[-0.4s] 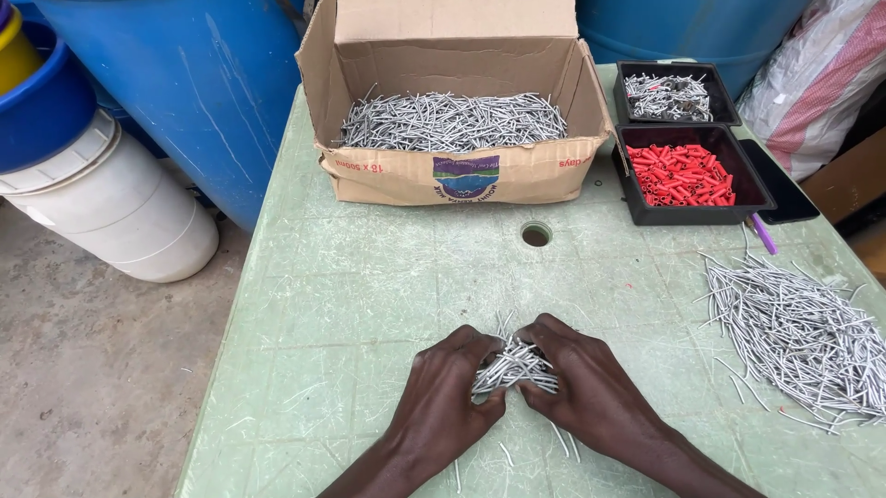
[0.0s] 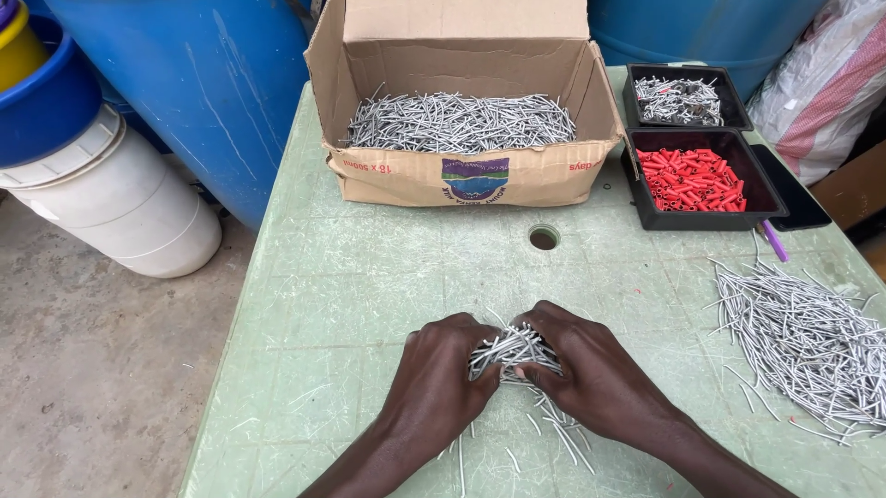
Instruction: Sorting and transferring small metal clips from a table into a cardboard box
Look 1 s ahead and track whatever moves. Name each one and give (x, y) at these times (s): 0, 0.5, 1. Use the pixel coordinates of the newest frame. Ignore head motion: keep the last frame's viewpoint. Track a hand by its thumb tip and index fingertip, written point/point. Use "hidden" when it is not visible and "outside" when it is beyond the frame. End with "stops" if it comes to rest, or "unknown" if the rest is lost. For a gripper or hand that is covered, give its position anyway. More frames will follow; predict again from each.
handful of small metal clips: (514, 351) (490, 292) (542, 43)
left hand: (494, 368)/(510, 348) (461, 312)/(470, 312) (510, 59)/(522, 61)
right hand: (517, 369)/(518, 352) (487, 314)/(484, 295) (540, 72)/(535, 51)

